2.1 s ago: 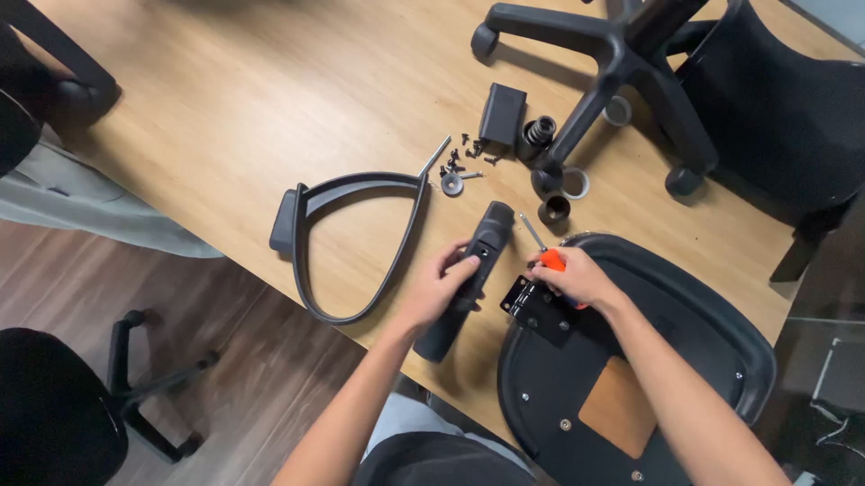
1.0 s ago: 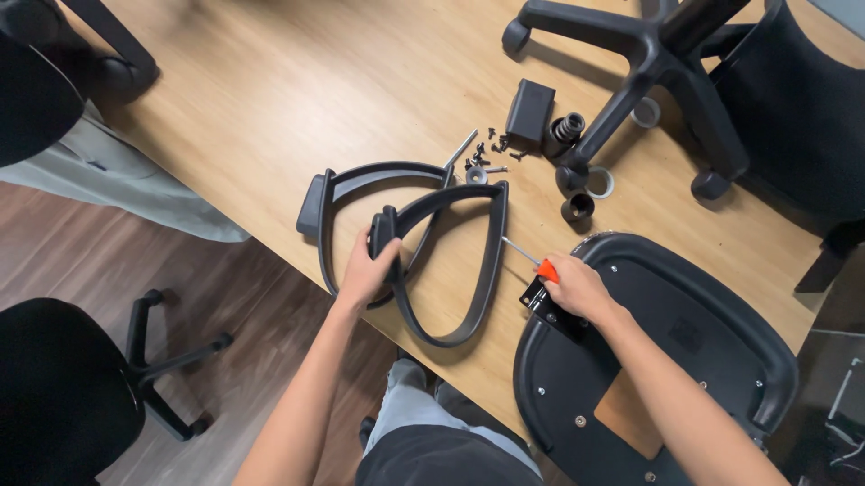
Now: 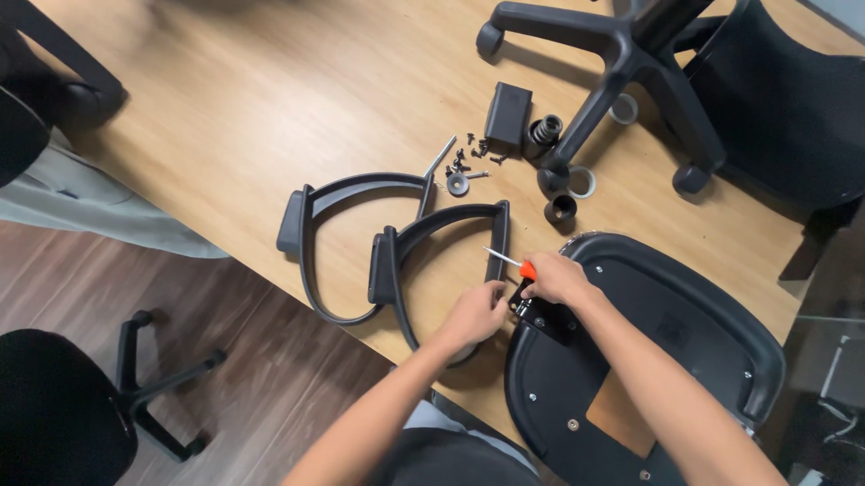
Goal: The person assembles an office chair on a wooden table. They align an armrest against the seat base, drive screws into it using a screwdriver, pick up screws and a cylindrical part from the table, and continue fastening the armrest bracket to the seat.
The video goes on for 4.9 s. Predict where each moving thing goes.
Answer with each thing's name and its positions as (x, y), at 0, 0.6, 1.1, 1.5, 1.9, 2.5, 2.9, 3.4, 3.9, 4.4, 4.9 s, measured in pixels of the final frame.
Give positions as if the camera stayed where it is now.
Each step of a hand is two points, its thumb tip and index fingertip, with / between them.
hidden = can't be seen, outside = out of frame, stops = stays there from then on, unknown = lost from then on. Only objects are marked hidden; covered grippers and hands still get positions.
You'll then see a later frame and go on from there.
orange and blue screwdriver: (526, 269) (526, 275) (529, 265) (524, 264) (534, 246) (527, 220) (526, 212) (536, 206) (547, 233) (534, 293) (516, 289)
small black screw: hidden hidden hidden hidden hidden hidden hidden (470, 166) (520, 240) (509, 300) hidden
left hand: (504, 297)/(506, 284) (525, 287)/(514, 286) (519, 286)/(518, 286) (514, 288)/(519, 279) (508, 273)/(516, 264) (461, 166)/(462, 158) (452, 182)/(453, 182) (468, 168)/(466, 164) (518, 246)/(522, 242) (496, 304)/(505, 286) (501, 316)/(514, 299)
right hand: (523, 296)/(526, 266) (529, 294)/(530, 278) (529, 282)/(531, 279) (529, 280)/(530, 273) (528, 264)/(534, 253) (519, 230)/(522, 221) (515, 221)/(517, 214) (523, 214)/(525, 210) (526, 243)/(526, 242) (524, 310)/(525, 298) (516, 311)/(518, 294)

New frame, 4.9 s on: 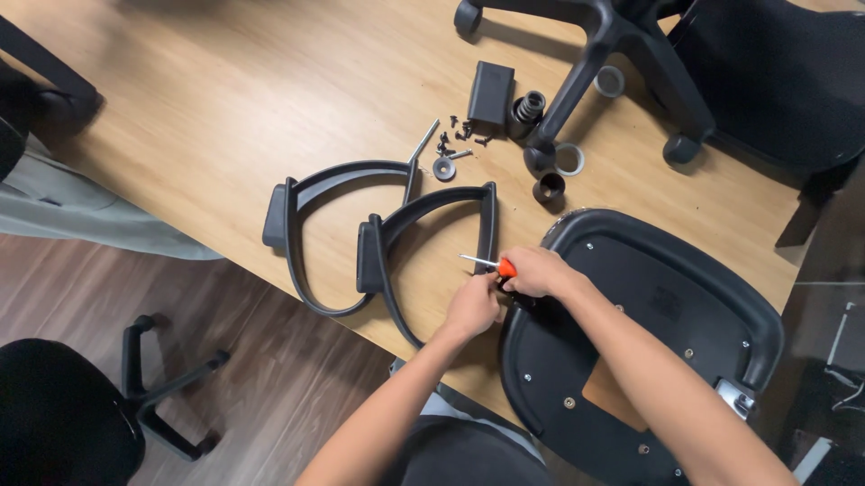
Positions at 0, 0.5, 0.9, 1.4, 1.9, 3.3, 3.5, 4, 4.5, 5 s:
black loop armrest: (430, 263) (430, 263) (430, 263) (439, 252) (462, 258) (568, 292) (567, 289) (560, 280) (556, 285) (555, 296)
orange and blue screwdriver: (504, 267) (514, 258) (544, 245) (518, 257) (551, 256) (661, 294) (658, 295) (654, 295) (664, 298) (666, 295)
black seat base with brackets: (638, 344) (638, 344) (638, 344) (643, 328) (660, 335) (714, 379) (713, 375) (713, 373) (712, 380) (720, 393)
left hand: (490, 294)/(502, 277) (491, 290)/(503, 279) (431, 235)/(440, 225) (398, 248)/(366, 220) (440, 247)/(422, 216) (613, 299)/(611, 234) (611, 295)/(610, 231) (626, 309)/(633, 245) (626, 313)/(634, 261) (612, 303)/(601, 250)
right hand: (505, 289)/(507, 272) (511, 281)/(516, 263) (539, 258)/(543, 247) (513, 283)/(525, 243) (536, 283)/(548, 244) (626, 333)/(649, 269) (622, 334)/(644, 272) (618, 334)/(641, 261) (623, 333)/(647, 274) (644, 305)/(651, 282)

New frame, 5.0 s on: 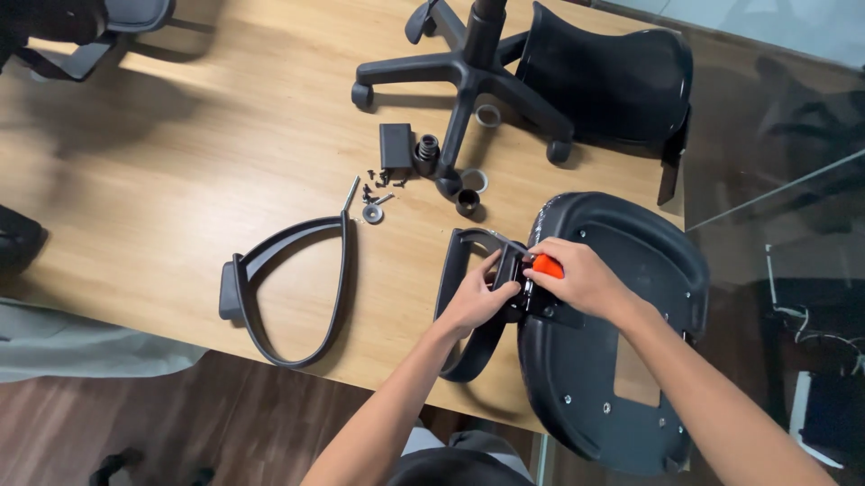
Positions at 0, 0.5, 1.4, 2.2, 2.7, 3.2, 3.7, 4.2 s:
orange and blue screwdriver: (543, 263) (543, 264) (594, 268) (573, 268) (573, 271) (579, 278) (575, 270) (574, 266)
right hand: (530, 276)/(531, 258) (533, 278)/(530, 256) (608, 284)/(605, 260) (592, 282)/(584, 259) (589, 283)/(589, 271) (592, 296)/(585, 266) (598, 280)/(579, 255) (580, 252)/(600, 243)

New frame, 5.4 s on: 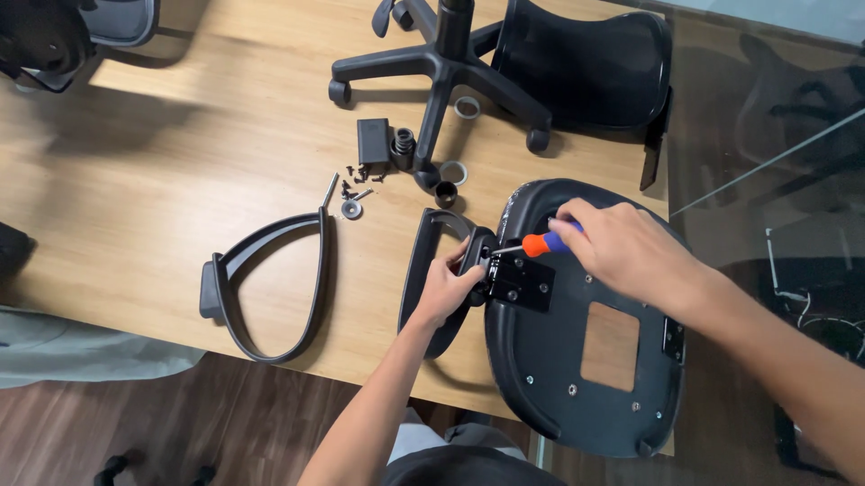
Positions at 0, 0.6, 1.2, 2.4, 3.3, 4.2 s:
right hand: (562, 240)/(562, 216) (566, 270)/(568, 229) (552, 265)/(552, 209) (571, 244)/(557, 201) (548, 233)/(566, 225) (567, 268)/(566, 208)

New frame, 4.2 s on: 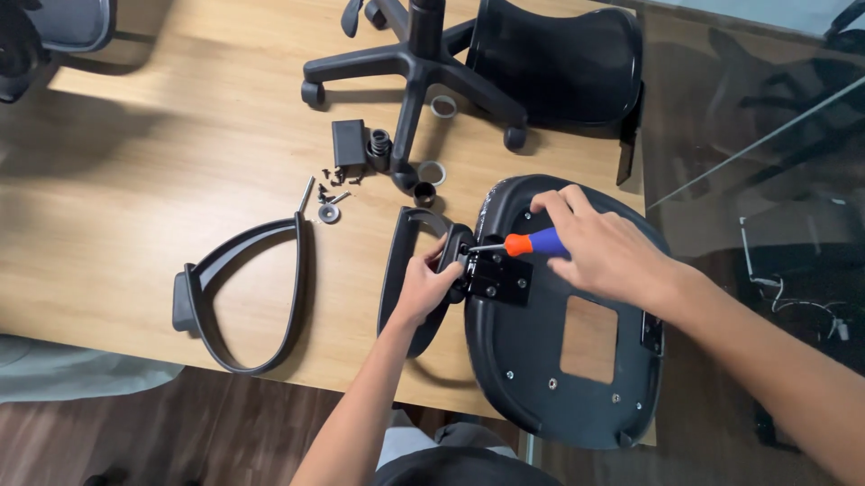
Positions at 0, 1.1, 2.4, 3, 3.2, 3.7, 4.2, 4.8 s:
right hand: (546, 265)/(544, 205) (526, 230)/(551, 217) (530, 246)/(528, 209) (544, 247)/(529, 218) (523, 230)/(530, 213) (523, 254)/(533, 227) (516, 234)/(560, 258) (514, 247)/(536, 239)

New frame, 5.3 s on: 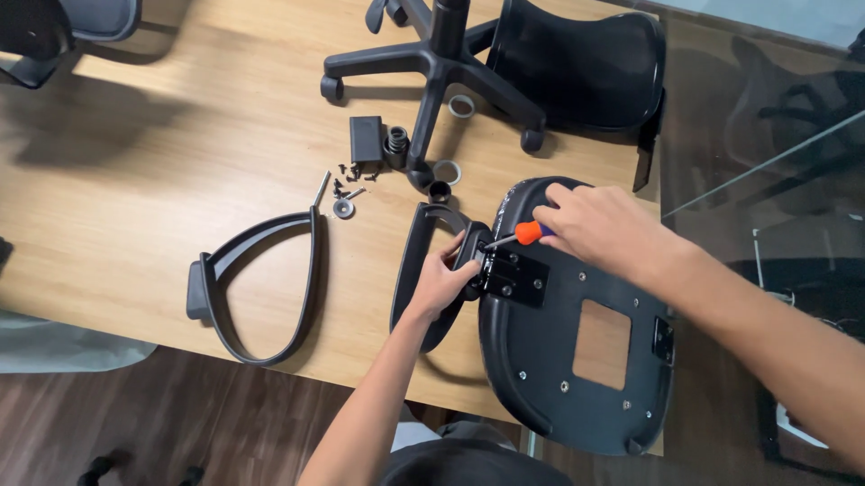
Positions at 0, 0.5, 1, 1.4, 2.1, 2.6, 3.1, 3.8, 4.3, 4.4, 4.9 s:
orange and blue screwdriver: (527, 234) (524, 239) (522, 238) (536, 228) (527, 269) (522, 271) stops
right hand: (547, 246)/(552, 219) (535, 241)/(558, 239) (538, 243)/(551, 233) (556, 239)/(563, 225) (549, 284)/(550, 263) (537, 282)/(545, 262) (521, 271)/(555, 262) (524, 259)/(565, 282) (524, 264)/(552, 256) (529, 250)/(563, 262) (523, 257)/(556, 266)

